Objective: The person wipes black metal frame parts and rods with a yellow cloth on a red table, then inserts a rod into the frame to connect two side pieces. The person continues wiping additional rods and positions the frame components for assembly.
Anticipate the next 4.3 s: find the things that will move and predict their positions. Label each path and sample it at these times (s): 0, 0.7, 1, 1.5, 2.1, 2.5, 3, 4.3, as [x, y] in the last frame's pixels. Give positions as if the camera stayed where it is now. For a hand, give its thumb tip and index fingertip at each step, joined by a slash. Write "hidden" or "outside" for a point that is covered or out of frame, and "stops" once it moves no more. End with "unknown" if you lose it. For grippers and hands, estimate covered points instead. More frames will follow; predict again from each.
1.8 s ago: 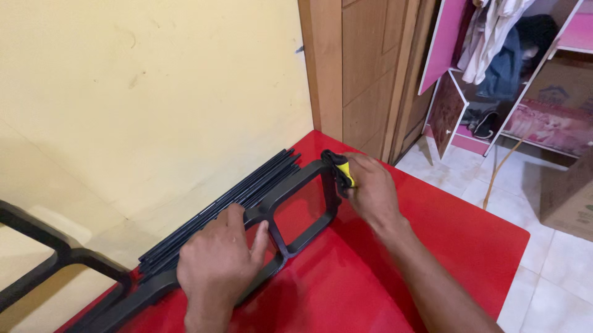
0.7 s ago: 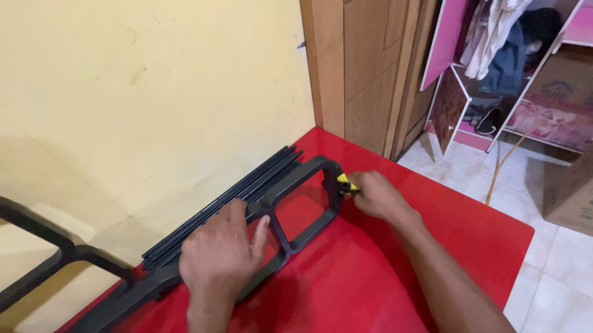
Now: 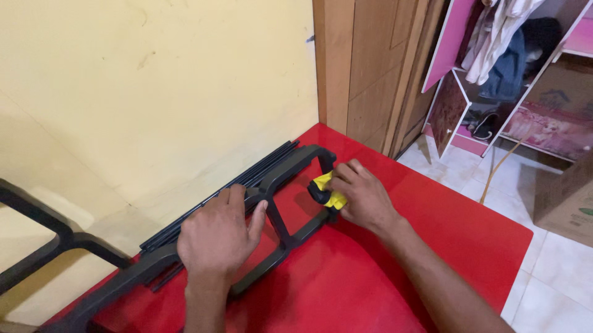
yellow cloth with black trim: [325, 190] [323, 228] [295, 256] [281, 237] [301, 176] [340, 150] [323, 185] [300, 219]
black ladder-shaped side frame: [218, 245] [208, 264] [207, 266] [196, 265] [198, 266] [201, 261] [201, 264] [201, 269]
left hand: [262, 203]/[237, 201] [267, 201]/[241, 202] [264, 199]/[241, 201] [267, 198]/[241, 194] [276, 207]/[243, 205] [276, 204]/[245, 205] [260, 206]/[247, 202] [259, 209]/[244, 207]
right hand: [340, 198]/[330, 186] [338, 232]/[325, 222] [305, 257]/[295, 247] [291, 234]/[269, 214] [309, 185]/[303, 161] [339, 155]/[347, 137] [337, 200]/[324, 175] [300, 223]/[292, 213]

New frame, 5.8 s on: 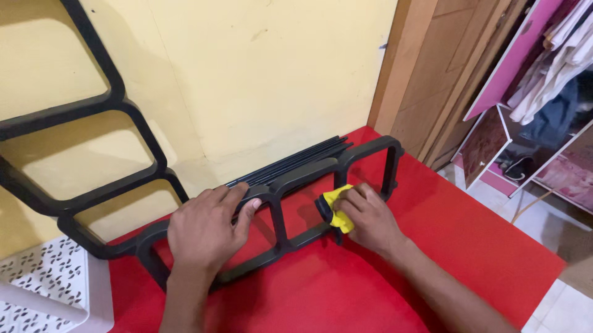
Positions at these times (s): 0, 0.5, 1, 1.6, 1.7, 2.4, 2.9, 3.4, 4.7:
yellow cloth with black trim: [336, 210] [338, 215] [342, 218] [303, 265] [313, 256] [284, 214] [330, 165] [338, 182] [329, 225]
left hand: [255, 202]/[240, 186] [259, 200]/[243, 184] [259, 197]/[243, 182] [257, 193]/[243, 179] [258, 191]/[243, 177] [256, 187]/[245, 182] [258, 194]/[243, 182] [257, 194]/[242, 182] [264, 195]/[245, 184]
right hand: [346, 218]/[334, 205] [345, 222]/[337, 210] [347, 226]/[342, 211] [319, 268]/[300, 257] [332, 260]/[311, 248] [296, 234]/[281, 208] [334, 172]/[332, 149] [341, 186]/[337, 171] [338, 238]/[333, 223]

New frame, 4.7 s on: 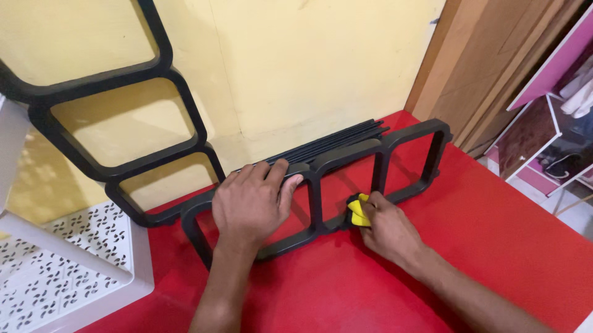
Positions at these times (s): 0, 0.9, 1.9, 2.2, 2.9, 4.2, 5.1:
yellow cloth with black trim: [358, 211] [333, 220] [377, 178] [393, 173] [343, 193] [324, 234] [320, 156]
black ladder-shaped side frame: [318, 195] [321, 196] [327, 191] [355, 185] [354, 179] [348, 172] [342, 172]
left hand: [298, 176]/[279, 164] [302, 179]/[283, 165] [302, 188]/[291, 163] [253, 200]/[250, 171] [244, 198]/[245, 167] [245, 186]/[246, 155] [241, 191]/[241, 161]
right hand: [367, 225]/[363, 209] [331, 218]/[323, 211] [383, 155]/[372, 156] [397, 159]/[392, 158] [356, 202]/[341, 187] [337, 239]/[322, 231] [322, 159]/[324, 137]

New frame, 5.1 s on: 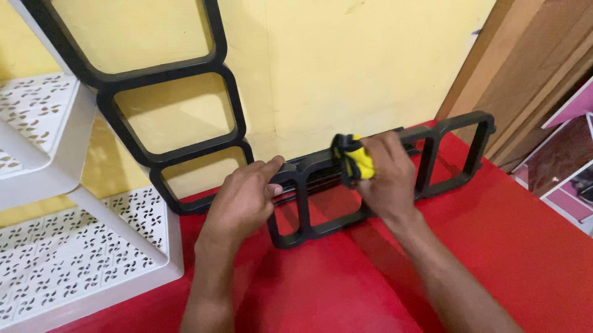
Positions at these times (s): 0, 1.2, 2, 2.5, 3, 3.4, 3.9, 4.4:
yellow cloth with black trim: [354, 159] [350, 193] [322, 219] [372, 183] [305, 218] [304, 222] [288, 258] [288, 206]
left hand: [277, 187]/[278, 158] [278, 188]/[278, 160] [280, 195]/[282, 164] [271, 198]/[276, 162] [258, 196]/[277, 166] [262, 192]/[276, 161] [279, 179]/[275, 162] [278, 164]/[279, 180]
right hand: [355, 162]/[360, 141] [366, 199]/[363, 183] [334, 220]/[320, 209] [373, 176]/[380, 174] [315, 225]/[298, 210] [315, 234]/[301, 215] [294, 258]/[282, 251] [295, 215]/[290, 186]

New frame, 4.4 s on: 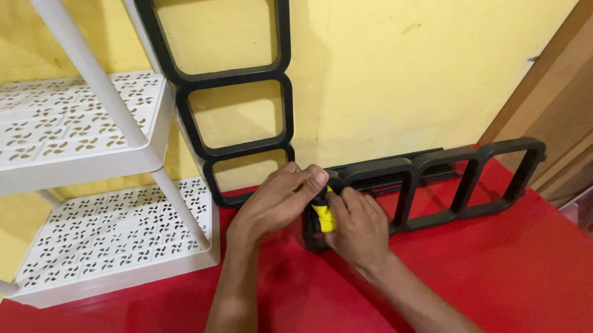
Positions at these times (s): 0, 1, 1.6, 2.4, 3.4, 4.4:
yellow cloth with black trim: [323, 213] [425, 199] [450, 197] [446, 208] [342, 157] [370, 172]
black ladder-shaped side frame: [415, 190] [422, 203] [402, 198] [405, 205] [271, 107] [230, 113]
left hand: [322, 171]/[317, 186] [320, 194]/[325, 175] [283, 164]/[284, 150] [279, 177]/[276, 171] [174, 137]/[155, 99] [232, 145]/[231, 118]
right hand: [328, 222]/[328, 194] [425, 220]/[440, 194] [451, 205]/[440, 176] [437, 216]/[434, 183] [336, 145]/[335, 134] [368, 167]/[364, 157]

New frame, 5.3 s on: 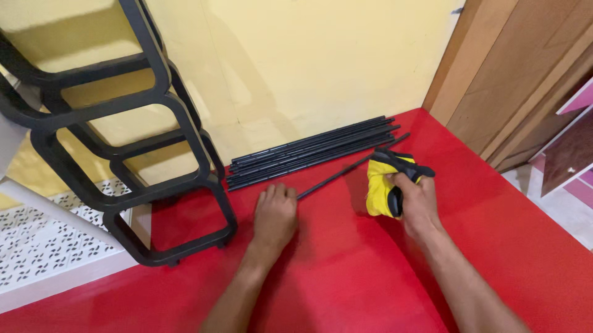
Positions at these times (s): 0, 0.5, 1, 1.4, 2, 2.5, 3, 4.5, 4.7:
yellow cloth with black trim: [390, 183] [337, 207] [313, 233] [303, 233] [294, 239] [303, 225] [297, 227] [303, 227] [295, 238]
thin black rod: [341, 173] [350, 183] [347, 199] [338, 204] [329, 207] [327, 202] [323, 202] [323, 206] [320, 207]
left hand: [289, 204]/[290, 198] [298, 232]/[293, 222] [294, 242]/[292, 233] [286, 245]/[282, 234] [280, 243]/[280, 233] [277, 239]/[275, 236] [274, 233]/[278, 239] [281, 238]/[281, 243] [278, 236]/[282, 244]
right hand: [390, 176]/[384, 167] [350, 219]/[333, 195] [330, 240]/[310, 216] [315, 247]/[297, 216] [310, 248]/[290, 224] [315, 236]/[295, 213] [309, 238]/[288, 211] [320, 233]/[299, 206] [314, 239]/[292, 211]

